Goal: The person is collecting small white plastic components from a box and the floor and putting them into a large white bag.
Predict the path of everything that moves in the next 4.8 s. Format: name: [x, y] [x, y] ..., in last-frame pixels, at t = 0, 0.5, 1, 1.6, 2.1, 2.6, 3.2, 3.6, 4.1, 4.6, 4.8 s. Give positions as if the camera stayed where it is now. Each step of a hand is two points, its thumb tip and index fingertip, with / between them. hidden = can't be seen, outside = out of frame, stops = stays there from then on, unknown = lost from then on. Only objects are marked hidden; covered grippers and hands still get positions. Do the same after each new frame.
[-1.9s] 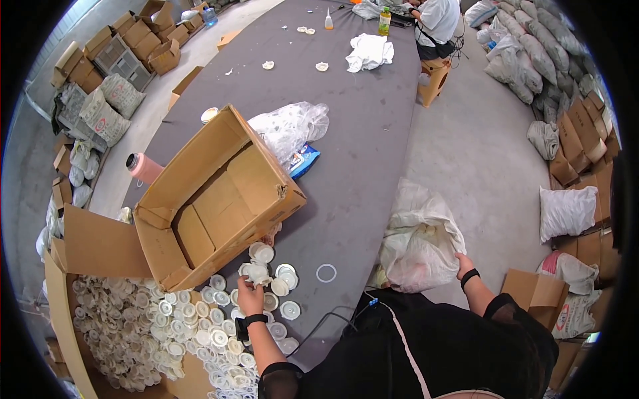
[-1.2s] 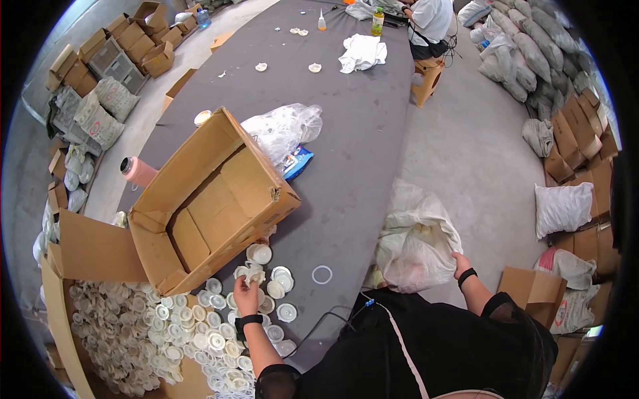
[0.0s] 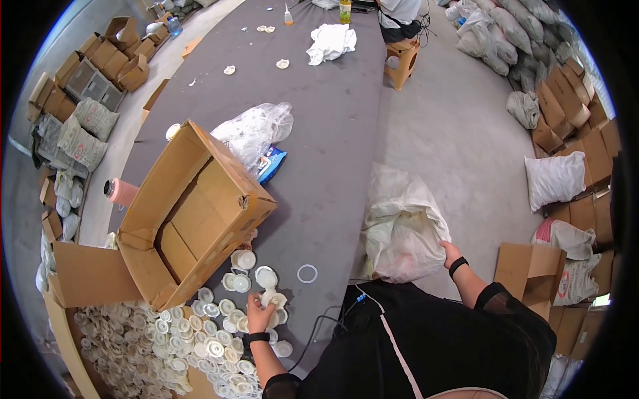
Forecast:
large white woven bag: [403, 226] [403, 217] [413, 210] [405, 219] stops
bunch of white plastic lids: [273, 300] [334, 262] hidden hidden hidden hidden hidden hidden hidden hidden hidden
bunch of white plastic lids: hidden hidden hidden hidden [240, 285] [239, 303] [231, 290] [238, 298] [244, 297] [257, 282] [260, 281]
left hand: [273, 306]/[260, 296] [332, 268]/[329, 253] [405, 234]/[403, 223] [278, 274]/[276, 273] [249, 287]/[233, 284] [230, 294]/[230, 295] [229, 289]/[221, 280] [222, 298]/[232, 283] [236, 295]/[237, 286] [270, 277]/[249, 277] [274, 277]/[253, 273]
right hand: [440, 242]/[436, 242] [435, 236]/[433, 235] [444, 234]/[442, 233] [445, 227]/[437, 224] [443, 231]/[436, 229] stops

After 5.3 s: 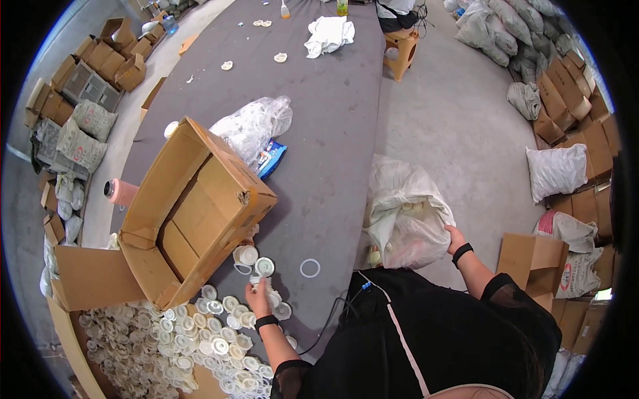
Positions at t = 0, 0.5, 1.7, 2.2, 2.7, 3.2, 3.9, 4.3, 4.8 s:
bunch of white plastic lids: [261, 286] [279, 269] [290, 274] [297, 266] [270, 287] [367, 244] hidden hidden hidden
stack of white plastic lids: hidden hidden hidden hidden hidden hidden hidden [231, 301] [228, 282]
left hand: [260, 280]/[257, 279] [290, 274]/[272, 266] [293, 285]/[285, 280] [298, 273]/[287, 267] [259, 292]/[268, 275] [367, 247]/[365, 240] [369, 240]/[368, 237] [238, 293]/[228, 293] [237, 288]/[231, 288]

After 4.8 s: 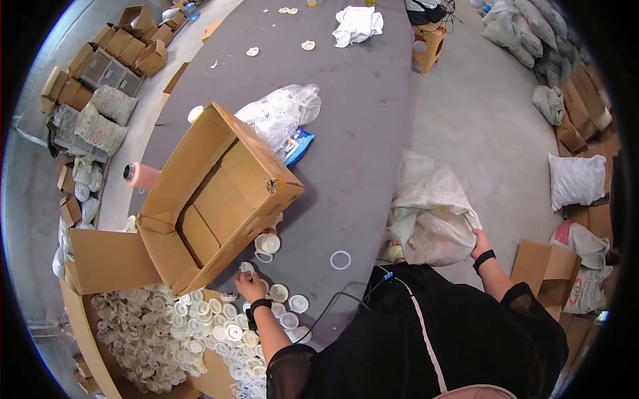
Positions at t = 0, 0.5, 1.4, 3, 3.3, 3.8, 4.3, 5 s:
large white woven bag: [432, 211] [430, 212] [430, 212] [429, 206] [442, 202] [443, 199] [435, 206] [435, 211]
stack of white plastic lids: [247, 269] [241, 298] [254, 288] [334, 257] [430, 225] hidden hidden hidden
left hand: [255, 276]/[249, 276] [237, 292]/[234, 293] [264, 285]/[246, 281] [319, 269]/[326, 244] [433, 231]/[431, 215] [408, 234]/[408, 229] [247, 295]/[241, 296] [240, 295]/[233, 292]

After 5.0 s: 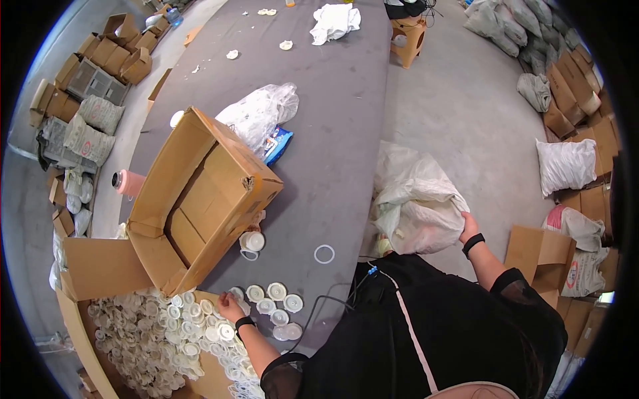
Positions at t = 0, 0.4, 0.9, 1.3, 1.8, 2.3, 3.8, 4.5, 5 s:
stack of white plastic lids: hidden [233, 293] [238, 292] [261, 290] [244, 296] [243, 280] [293, 302] [326, 252] [349, 231]
left hand: [231, 294]/[224, 292] [241, 296]/[230, 289] [241, 293]/[232, 286] [270, 293]/[256, 282] [249, 297]/[236, 291] [250, 277]/[234, 272] [302, 308]/[288, 297] [321, 263]/[318, 237] [355, 246]/[346, 219]

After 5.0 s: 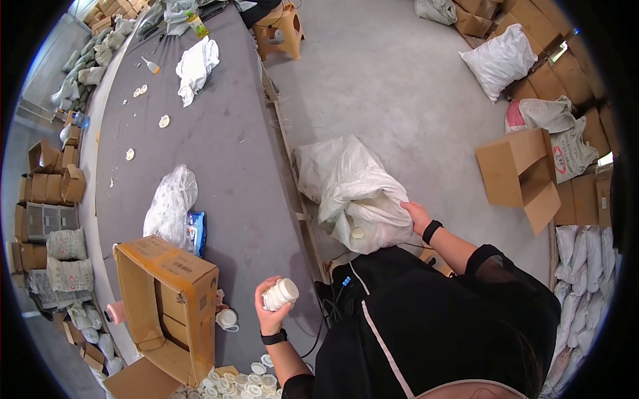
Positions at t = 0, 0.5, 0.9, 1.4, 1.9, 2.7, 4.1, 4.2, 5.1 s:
large white woven bag: [351, 198] [354, 197] [353, 194] [358, 185] [351, 194] [352, 199] [342, 203] stops
stack of white plastic lids: [281, 293] [252, 330] [256, 314] [367, 210] hidden hidden hidden hidden hidden
stack of translucent plastic lids: hidden hidden hidden hidden hidden [268, 359] [304, 369] [302, 368] [289, 359]
left hand: [292, 304]/[273, 284] [257, 327]/[243, 325] [258, 311]/[247, 305] [366, 212]/[356, 206] [292, 282]/[293, 281] [277, 361]/[261, 357] [309, 368]/[298, 380] [311, 363]/[298, 374] [296, 359]/[278, 362]

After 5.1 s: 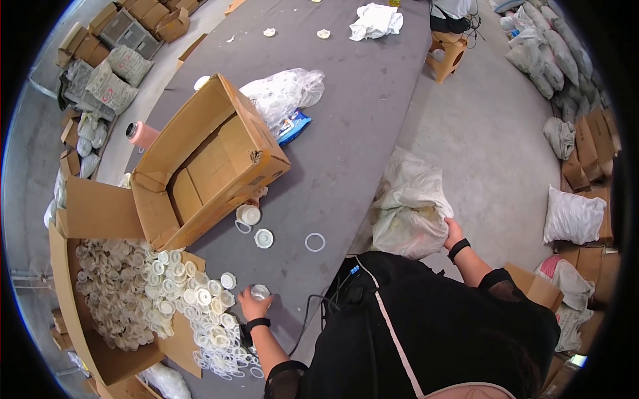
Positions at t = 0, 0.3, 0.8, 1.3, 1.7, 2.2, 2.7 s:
stack of translucent plastic lids: [260, 293] [265, 293] [259, 292] [253, 292] [248, 286] [250, 273] [269, 282]
left hand: [268, 298]/[249, 288] [281, 301]/[255, 284] [268, 299]/[250, 288] [261, 296]/[246, 290] [256, 295]/[238, 290] [258, 285]/[235, 272] [252, 294]/[238, 289]

